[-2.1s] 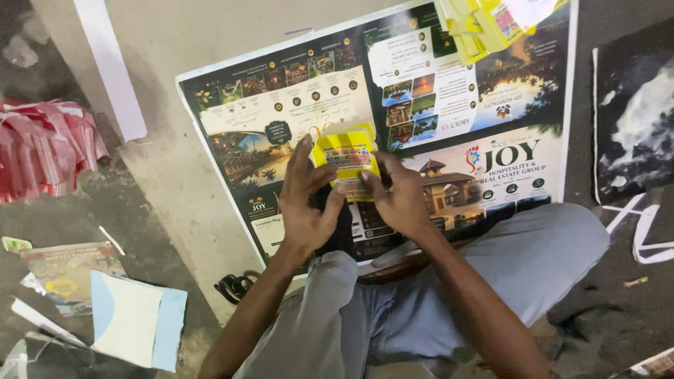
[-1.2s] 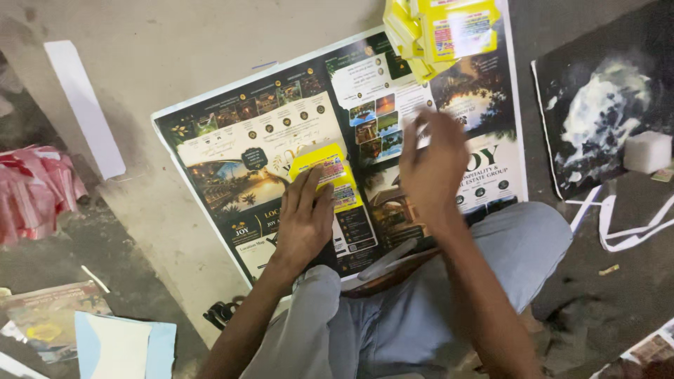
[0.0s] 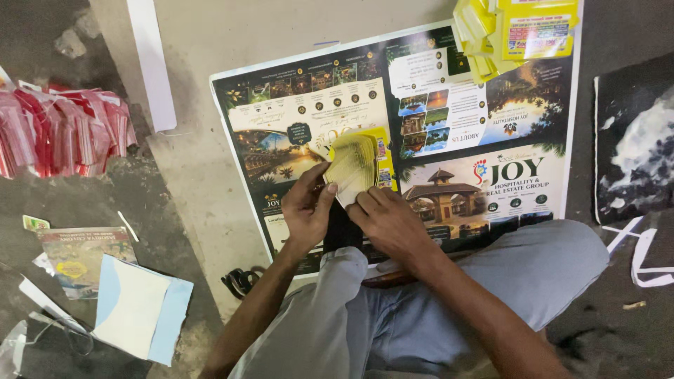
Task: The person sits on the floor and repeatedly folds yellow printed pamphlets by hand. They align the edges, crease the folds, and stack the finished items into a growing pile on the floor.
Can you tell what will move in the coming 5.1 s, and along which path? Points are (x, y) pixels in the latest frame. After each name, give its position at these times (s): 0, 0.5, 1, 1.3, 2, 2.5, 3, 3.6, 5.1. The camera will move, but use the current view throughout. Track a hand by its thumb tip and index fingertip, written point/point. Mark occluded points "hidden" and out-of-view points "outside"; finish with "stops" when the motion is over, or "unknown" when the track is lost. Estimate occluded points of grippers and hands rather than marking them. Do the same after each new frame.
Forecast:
left hand: (332, 186)/(326, 165) (324, 178)/(324, 164) (325, 180)/(323, 163) (326, 179)/(324, 164) (328, 178)/(320, 161) (324, 176)/(320, 157) (321, 188)/(316, 174) (321, 182)/(315, 165) (320, 178)/(315, 160)

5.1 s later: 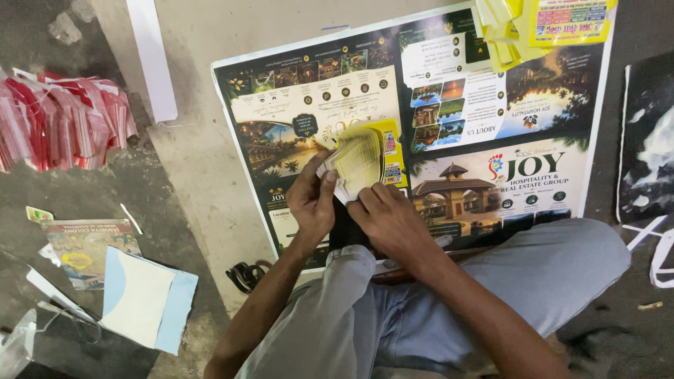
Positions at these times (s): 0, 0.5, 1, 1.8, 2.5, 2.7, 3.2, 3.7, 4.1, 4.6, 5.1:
left hand: (330, 173)/(325, 154) (339, 176)/(329, 156) (340, 174)/(335, 159) (335, 169)/(334, 154) (341, 169)/(338, 155) (337, 165)/(334, 150) (338, 166)/(337, 150) (340, 163)/(339, 150) stops
right hand: (363, 218)/(359, 211) (362, 218)/(360, 212) (360, 220)/(358, 211) (348, 229)/(356, 211) (341, 237)/(355, 210) stops

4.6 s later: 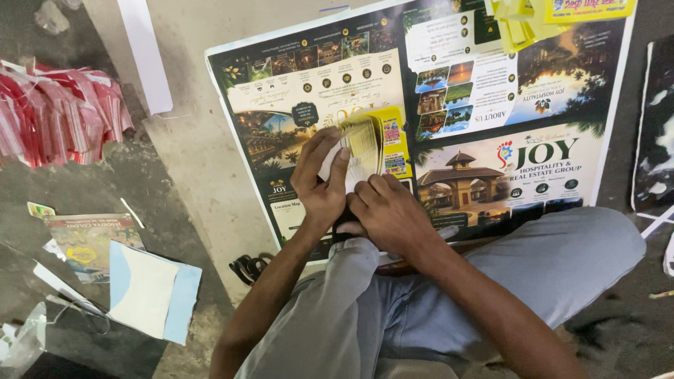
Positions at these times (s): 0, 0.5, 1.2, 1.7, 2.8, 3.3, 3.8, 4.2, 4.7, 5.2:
left hand: (343, 151)/(337, 137) (344, 152)/(340, 139) (347, 152)/(344, 141) (347, 153)/(345, 139) (348, 151)/(345, 137) (351, 149)/(347, 137) (354, 150)/(347, 138) (352, 150)/(345, 138) (363, 153)/(349, 142) (358, 151)/(348, 141)

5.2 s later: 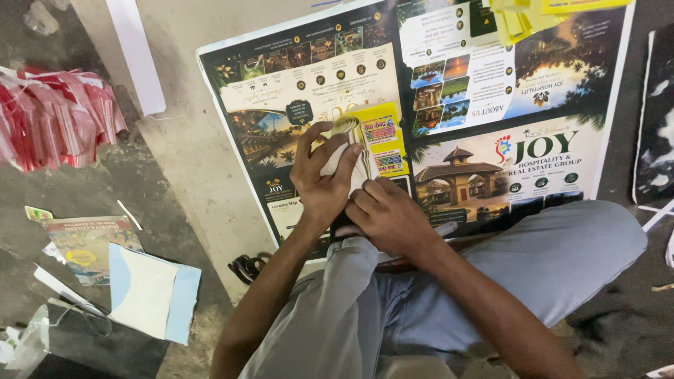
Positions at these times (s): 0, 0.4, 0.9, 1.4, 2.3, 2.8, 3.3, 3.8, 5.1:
bundle of yellow pamphlets: (344, 148) (345, 149) (345, 150) (369, 144) (484, 67) outside stops
bundle of yellow pamphlets: hidden hidden hidden hidden (376, 145) (376, 145) (375, 146) (375, 142) (360, 152)
left hand: (354, 147)/(344, 136) (353, 148)/(343, 139) (350, 151)/(348, 139) (367, 169)/(327, 122) (373, 168)/(364, 134) (376, 165)/(370, 127) (374, 164)/(371, 130) (364, 163)/(363, 144) (335, 161)/(331, 142)
right hand: (342, 232)/(356, 212) (341, 233)/(356, 213) (344, 236)/(360, 215) (386, 159)/(393, 135) unknown

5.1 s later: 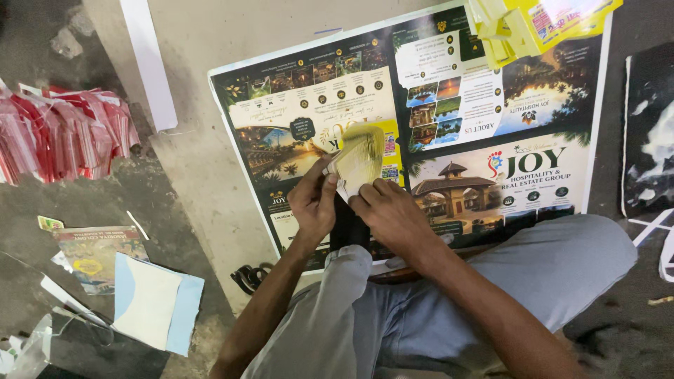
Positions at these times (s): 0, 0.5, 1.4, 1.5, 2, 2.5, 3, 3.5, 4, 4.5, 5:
left hand: (332, 172)/(328, 154) (331, 172)/(334, 160) (338, 174)/(333, 160) (335, 171)/(330, 155) (333, 170)/(330, 154) (335, 171)/(331, 151) (337, 168)/(336, 154) (339, 169)/(339, 157) (342, 168)/(341, 157) (349, 169)/(344, 157) (349, 168)/(345, 156)
right hand: (368, 217)/(358, 205) (368, 217)/(358, 207) (361, 219)/(356, 209) (361, 218)/(357, 209) (362, 220)/(357, 211) (355, 225)/(355, 211) (347, 233)/(356, 211) (346, 235)/(356, 211) stops

